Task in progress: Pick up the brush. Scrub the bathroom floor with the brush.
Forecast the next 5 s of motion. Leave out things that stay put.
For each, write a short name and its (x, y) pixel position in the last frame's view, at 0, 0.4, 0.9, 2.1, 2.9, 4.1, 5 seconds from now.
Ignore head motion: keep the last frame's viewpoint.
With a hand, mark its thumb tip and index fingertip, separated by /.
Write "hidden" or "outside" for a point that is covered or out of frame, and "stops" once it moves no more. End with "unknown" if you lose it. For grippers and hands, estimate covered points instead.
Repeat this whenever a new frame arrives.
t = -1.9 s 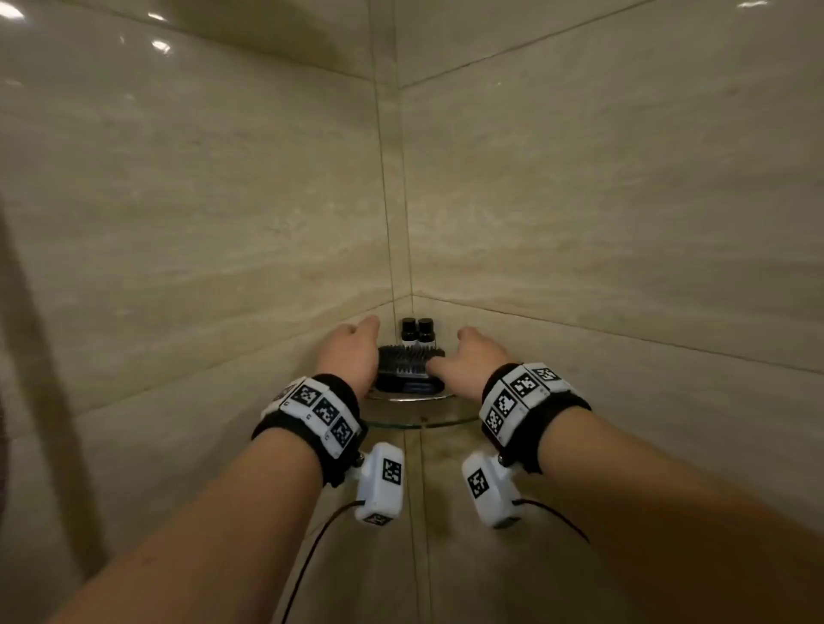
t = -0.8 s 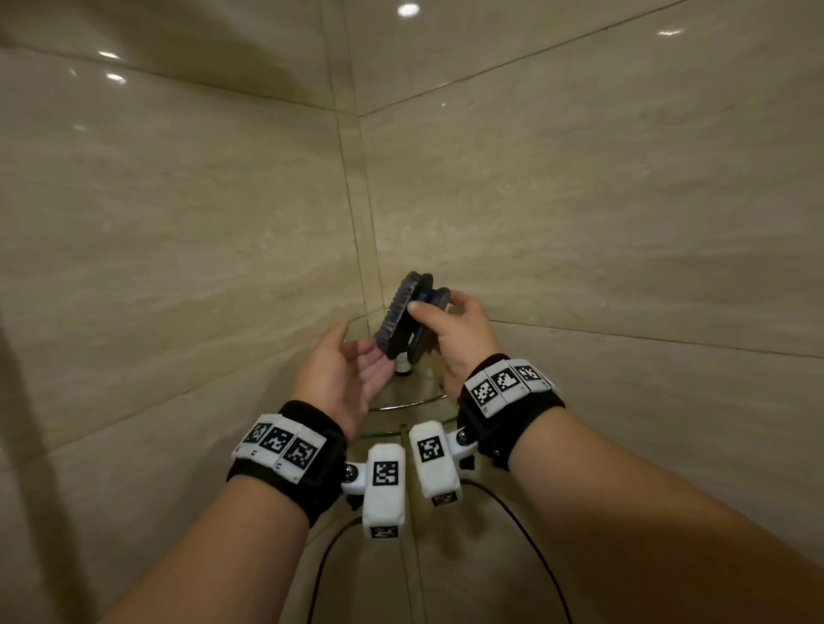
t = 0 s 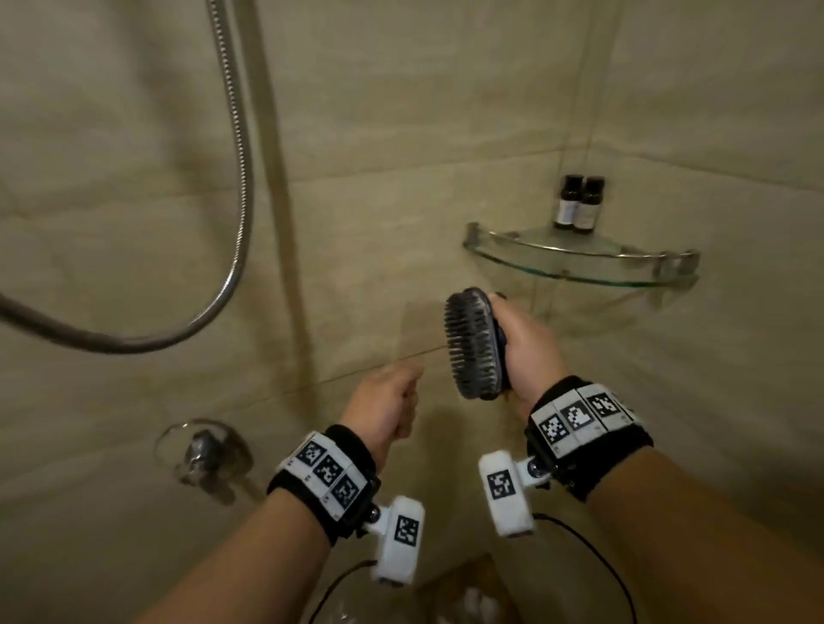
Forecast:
dark scrub brush with gray handle: (476, 344) (321, 462) outside outside outside outside outside
left hand: (421, 371)/(404, 385) (251, 500)/(231, 509) outside unknown
right hand: (487, 296)/(471, 305) (306, 418)/(302, 438) outside outside unknown

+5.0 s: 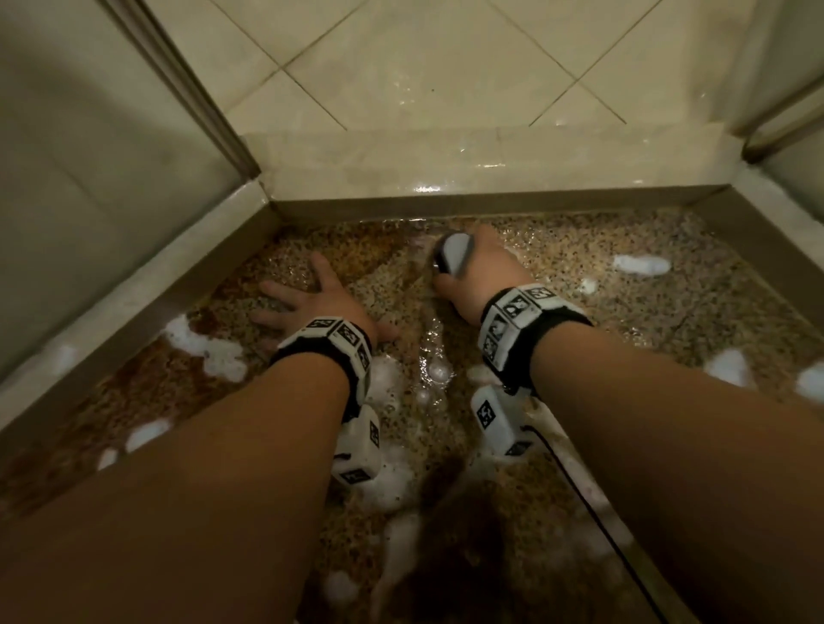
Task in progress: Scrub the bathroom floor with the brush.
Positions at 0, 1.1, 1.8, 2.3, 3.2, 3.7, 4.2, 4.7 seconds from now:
dark scrub brush with gray handle: (453, 261) (528, 267) (534, 219) (517, 261) (546, 253) (565, 249) (575, 265) (537, 261)
left hand: (397, 329)/(311, 251) (398, 327)/(310, 250) (400, 332)/(312, 251) (388, 278)/(312, 247) (370, 252)/(306, 246) (371, 251)/(304, 246) (381, 252)/(303, 241) (388, 252)/(302, 242)
right hand: (441, 275)/(472, 242) (510, 268)/(550, 253) (507, 231)/(546, 211) (494, 253)/(542, 238) (539, 221)/(562, 240) (564, 217)/(592, 226) (571, 241)/(598, 254) (530, 245)/(552, 248)

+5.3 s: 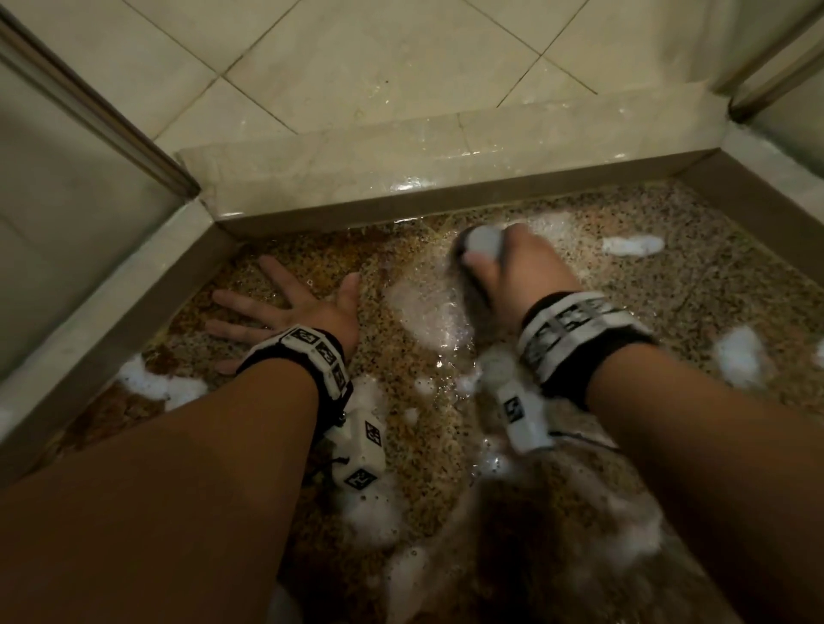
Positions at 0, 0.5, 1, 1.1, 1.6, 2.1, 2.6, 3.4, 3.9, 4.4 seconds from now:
dark scrub brush with gray handle: (482, 261) (353, 262) (515, 235) (424, 256) (606, 235) (379, 242) (551, 228) (442, 341) (667, 281) (662, 277)
left hand: (356, 263)/(263, 261) (337, 267)/(262, 259) (341, 265)/(260, 261) (341, 265)/(260, 261) (338, 264)/(258, 261) (342, 268)/(264, 261) (342, 267)/(261, 261) (344, 275)/(260, 263) (488, 257)/(414, 228) (533, 234)/(431, 222)
right hand: (472, 250)/(494, 249) (351, 265)/(371, 237) (508, 217)/(534, 224) (418, 257)/(434, 265) (597, 214)/(622, 229) (371, 249)/(396, 230) (544, 208)/(572, 209) (441, 346)/(460, 323) (666, 264)/(691, 273) (664, 264)/(686, 275)

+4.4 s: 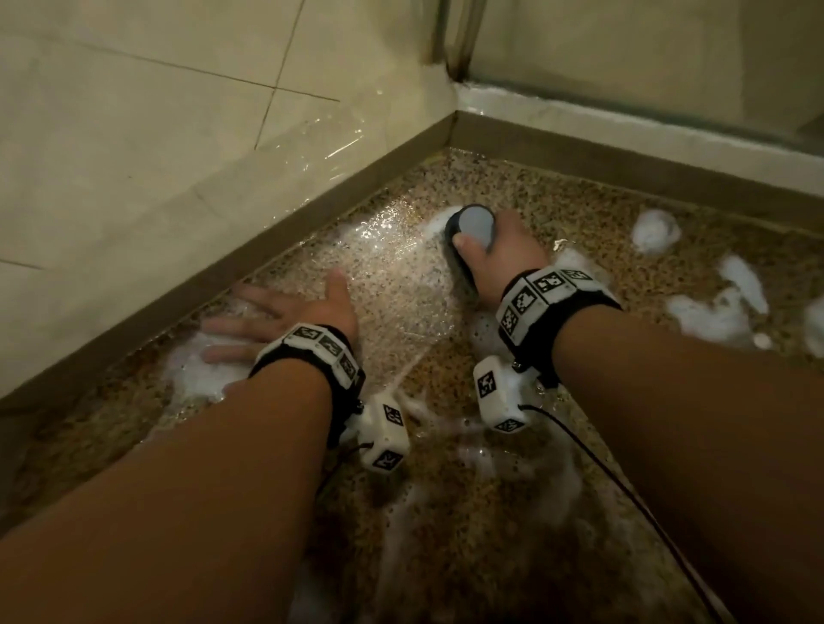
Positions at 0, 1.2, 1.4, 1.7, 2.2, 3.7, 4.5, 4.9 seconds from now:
dark scrub brush with gray handle: (471, 242) (380, 216) (459, 175) (384, 238) (431, 284) (343, 259) (249, 306) (232, 330)
left hand: (333, 260)/(236, 293) (345, 261)/(239, 289) (343, 258)/(238, 291) (344, 258)/(238, 290) (346, 264)/(238, 288) (309, 352)/(166, 344) (290, 355)/(168, 343) (290, 390)/(179, 343)
right hand: (462, 232)/(492, 229) (368, 218)/(389, 198) (441, 164)/(471, 151) (367, 233)/(387, 210) (416, 282)/(437, 263) (333, 266)/(345, 226) (247, 314)/(261, 285) (233, 339)/(246, 306)

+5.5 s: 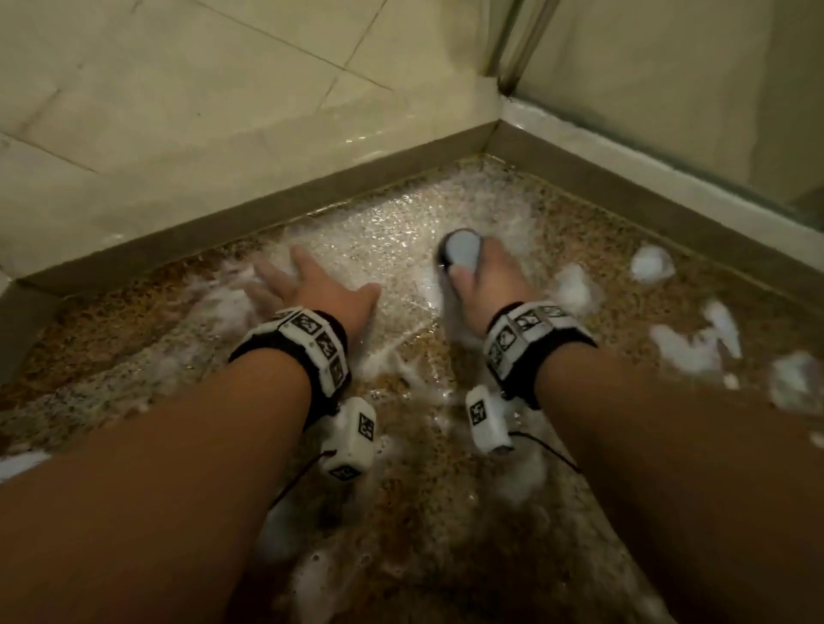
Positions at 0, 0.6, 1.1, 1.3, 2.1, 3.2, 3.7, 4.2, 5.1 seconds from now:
dark scrub brush with gray handle: (461, 260) (496, 305) (542, 308) (413, 355) (592, 273) (743, 315) (658, 311) (640, 304) (619, 232)
left hand: (375, 291)/(296, 250) (408, 289)/(331, 283) (421, 300)/(322, 249) (404, 285)/(382, 310) (385, 258)/(331, 266) (538, 250)/(460, 207) (534, 280)/(463, 184) stops
right hand: (456, 265)/(474, 251) (495, 304)/(513, 291) (540, 306)/(562, 298) (411, 356)/(417, 338) (584, 253)/(608, 266) (731, 300)/(754, 311) (650, 291)/(677, 307) (630, 286)/(665, 302) (609, 223)/(626, 234)

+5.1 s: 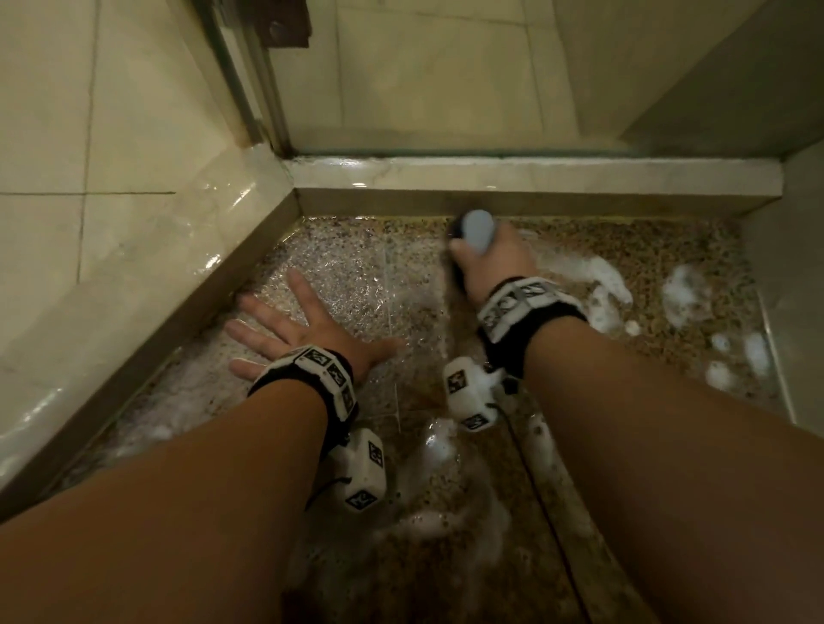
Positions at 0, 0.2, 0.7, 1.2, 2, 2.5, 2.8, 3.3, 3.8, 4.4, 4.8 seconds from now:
dark scrub brush with gray handle: (472, 244) (364, 251) (494, 238) (340, 244) (506, 237) (339, 243) (455, 241) (461, 264) (341, 241) (453, 265) (599, 337)
left hand: (411, 339)/(288, 270) (407, 332)/(286, 270) (410, 337)/(287, 271) (408, 334)/(285, 270) (410, 337)/(285, 270) (403, 328)/(283, 270) (410, 336)/(285, 272) (412, 340)/(288, 272) (356, 394)/(288, 297) (371, 343)/(279, 299) (440, 314)/(358, 277)
right hand: (458, 244)/(481, 239) (355, 260)/(377, 237) (480, 229)/(509, 227) (346, 255)/(346, 208) (491, 225)/(523, 228) (329, 249)/(350, 224) (443, 236)/(469, 219) (444, 259)/(471, 248) (327, 243)/(357, 218) (442, 265)/(469, 236) (583, 326)/(625, 318)

